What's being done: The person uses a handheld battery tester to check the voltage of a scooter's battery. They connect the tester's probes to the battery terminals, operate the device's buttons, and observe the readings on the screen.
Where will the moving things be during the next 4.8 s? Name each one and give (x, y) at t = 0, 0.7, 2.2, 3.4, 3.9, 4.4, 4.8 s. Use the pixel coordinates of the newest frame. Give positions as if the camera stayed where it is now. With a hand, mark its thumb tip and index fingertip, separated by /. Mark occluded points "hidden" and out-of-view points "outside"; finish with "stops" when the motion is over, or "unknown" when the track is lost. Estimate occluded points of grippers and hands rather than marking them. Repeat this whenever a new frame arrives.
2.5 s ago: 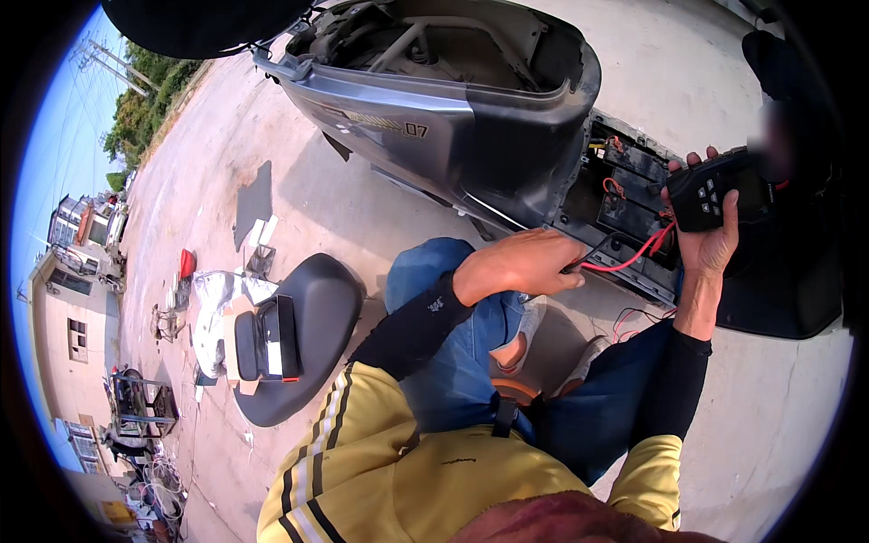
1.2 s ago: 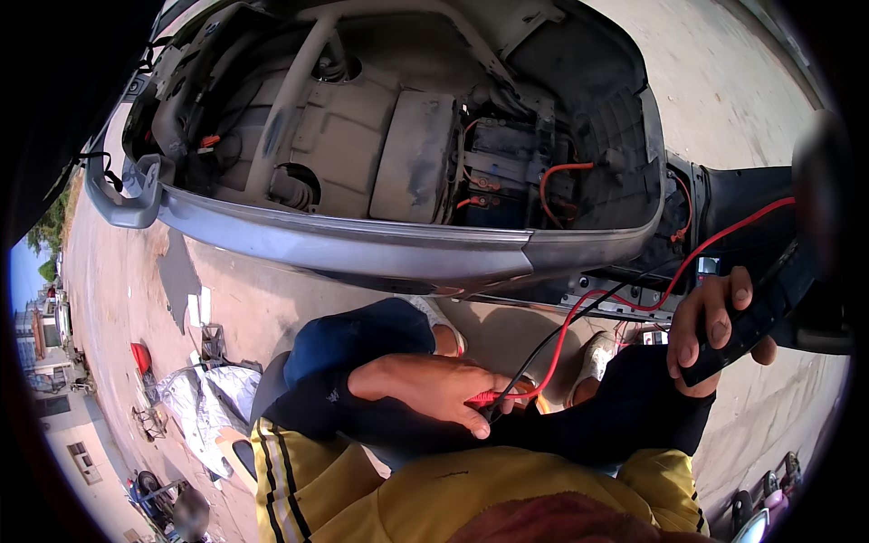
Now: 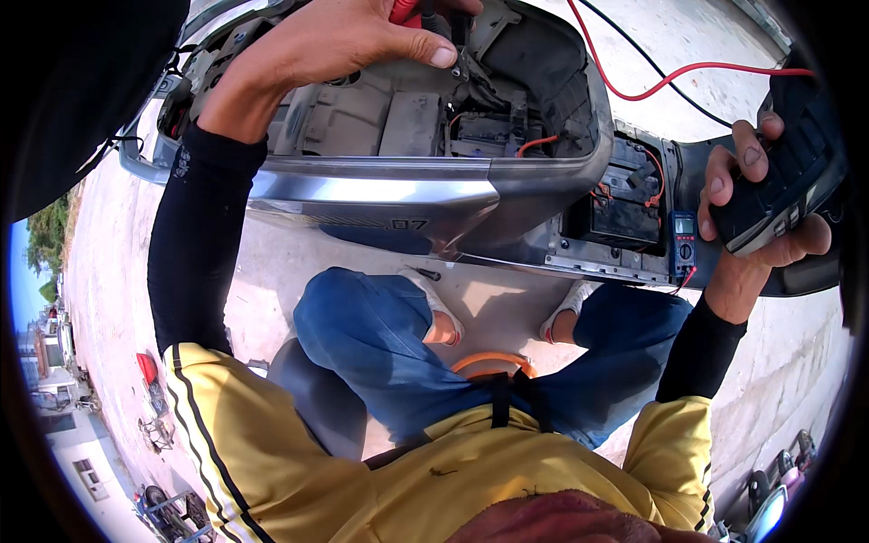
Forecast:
black handheld battery tester: (779, 176) (731, 144) (683, 114) (696, 136) (697, 131) (687, 118) (680, 118)
red test clamp with lead: (403, 11) (487, 42) (512, 87) hidden (515, 86) (473, 97) (453, 100)
black test clamp with lead: (432, 14) (492, 53) (524, 107) stops
left hand: (457, 62)/(470, 16) (497, 74)/(506, 61) (527, 107)/(527, 103) (527, 110)/(520, 104) (525, 107)/(518, 100) (478, 111)/(473, 102) (459, 114)/(454, 100)
right hand: (819, 273)/(762, 111) (766, 205)/(723, 111) (736, 133)/(676, 60) (731, 141)/(689, 77) (732, 142)/(688, 76) (737, 160)/(678, 82) (728, 159)/(671, 83)

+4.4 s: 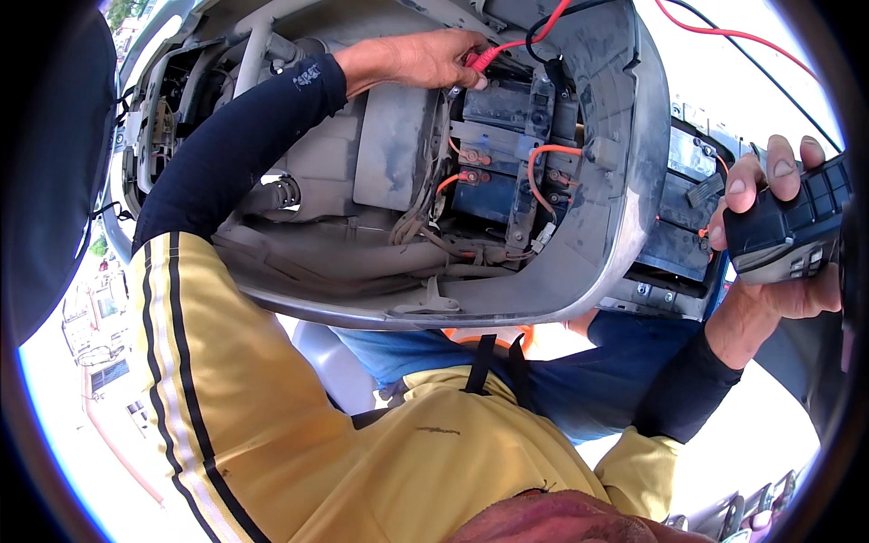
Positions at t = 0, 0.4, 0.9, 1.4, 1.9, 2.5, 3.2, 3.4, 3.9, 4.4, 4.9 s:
black handheld battery tester: (790, 221) (779, 214) (777, 211) (782, 214) (777, 218) (773, 215) (770, 210) (768, 213) (771, 218) (775, 217) (779, 185)
red test clamp with lead: (479, 61) (458, 61) (459, 63) (461, 74) (451, 75) (465, 63) (458, 53) stops
left hand: (484, 83)/(483, 66) (464, 81)/(461, 60) (463, 81)/(475, 61) (478, 82)/(474, 81) (450, 90)/(472, 78) (480, 75)/(474, 72) (465, 67)/(467, 54) (468, 62)/(466, 53) (473, 67)/(466, 59) (476, 66)/(465, 60) (481, 74)/(475, 65)
right hand: (817, 342)/(798, 145) (807, 334)/(787, 139) (805, 334)/(785, 141) (837, 292)/(788, 117) (830, 279)/(801, 118) (825, 269)/(794, 118) (822, 293)/(788, 107) (819, 301)/(790, 117) (813, 317)/(789, 132) (813, 328)/(784, 133) (827, 252)/(752, 95)

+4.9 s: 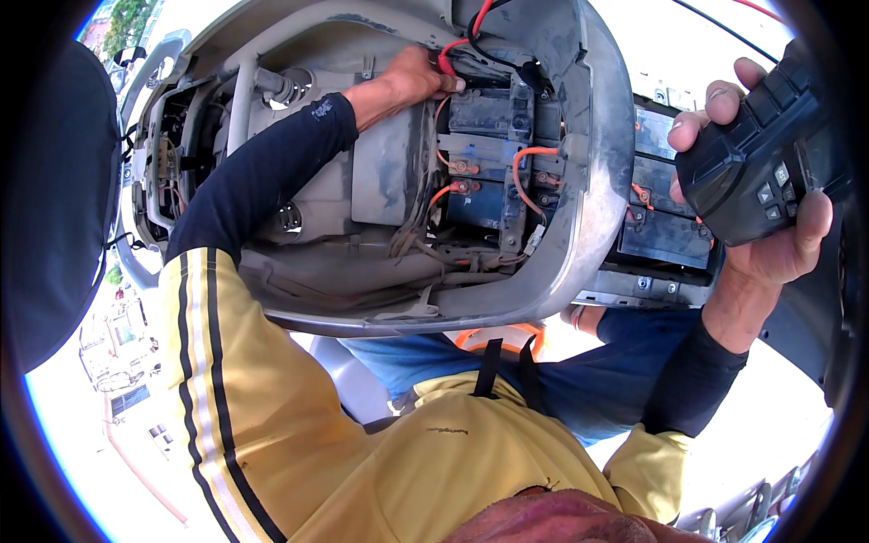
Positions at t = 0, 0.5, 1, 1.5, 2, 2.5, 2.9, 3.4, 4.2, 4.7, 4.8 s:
black handheld battery tester: (760, 152) (748, 96) (686, 79) (696, 83) (712, 85) (710, 74) (713, 58) (719, 63) (726, 81) (731, 101) (724, 107)
red test clamp with lead: (447, 67) (444, 65) (441, 67) (441, 73) (448, 68) (390, 95) (461, 85) stops
left hand: (465, 83)/(458, 75) (456, 78)/(449, 80) (455, 78)/(451, 80) (467, 78)/(460, 79) (476, 77)/(462, 81) (424, 134)/(406, 116) (441, 139)/(445, 95) (469, 122)/(449, 94) (487, 135)/(480, 95) (482, 147)/(474, 106) (477, 139)/(464, 109)
right hand: (821, 216)/(721, 63) (795, 117)/(696, 54) (703, 95)/(653, 64) (716, 96)/(684, 67) (731, 103)/(706, 76) (732, 101)/(695, 64) (713, 101)/(682, 54) (746, 98)/(705, 54) (744, 116)/(709, 73) (742, 133)/(706, 83) (739, 141)/(704, 86)

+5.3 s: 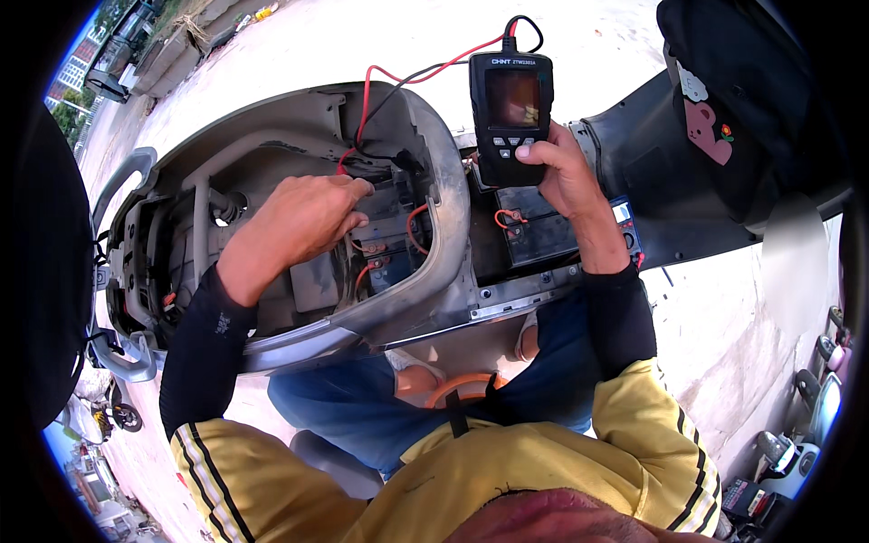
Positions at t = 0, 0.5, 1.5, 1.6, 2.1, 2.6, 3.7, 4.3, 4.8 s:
black handheld battery tester: (512, 115) (493, 120) (487, 123) (488, 123) (486, 124) (488, 124) (503, 116) (497, 117) (496, 118)
left hand: (356, 219)/(359, 194) (361, 197)/(370, 171) (366, 190)/(380, 159) stops
right hand: (522, 150)/(504, 122) (507, 157)/(491, 125) (505, 160)/(491, 129) (506, 161)/(491, 130) (505, 163)/(491, 131) (506, 163)/(490, 132) (516, 153)/(500, 122) (514, 157)/(494, 128) (515, 161)/(492, 127)

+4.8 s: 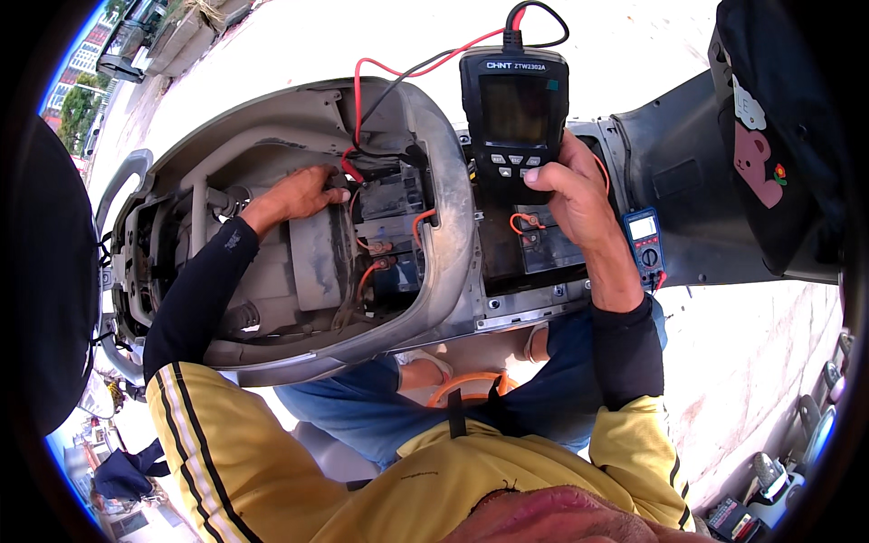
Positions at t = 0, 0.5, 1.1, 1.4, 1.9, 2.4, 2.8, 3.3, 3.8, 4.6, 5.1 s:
black handheld battery tester: (515, 119) (516, 121) (535, 115) (542, 110) (545, 109) (545, 109) (541, 110) (526, 119) (524, 122) (508, 120) (502, 126)
left hand: (345, 194)/(335, 173) (347, 194)/(335, 173) (363, 185)/(353, 173) (404, 176)/(390, 159) (423, 162)/(416, 143) (423, 158)/(418, 142) (423, 154)/(421, 141) (423, 156)/(415, 147) (421, 159)/(412, 147) (370, 200)/(352, 197) (322, 256)/(423, 48)
right hand: (534, 174)/(511, 130) (536, 175)/(511, 132) (549, 167)/(531, 126) (559, 163)/(541, 124) (563, 164)/(544, 126) (560, 167)/(540, 128) (557, 164)/(541, 127) (534, 170)/(521, 132) (532, 172)/(518, 129) (553, 125)/(506, 114) (542, 128)/(501, 119)

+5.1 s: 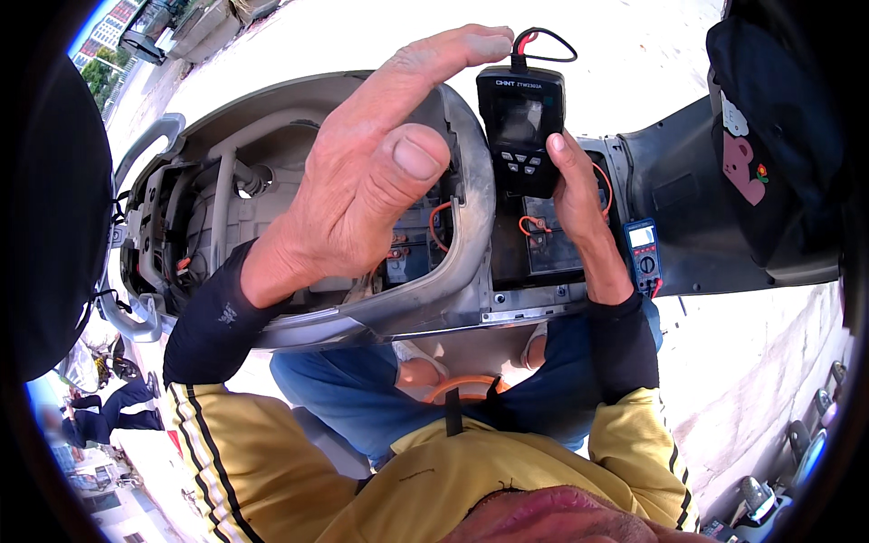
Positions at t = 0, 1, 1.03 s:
left hand: (425, 149)/(480, 47) (482, 277)/(512, 191) (484, 283)/(512, 204)

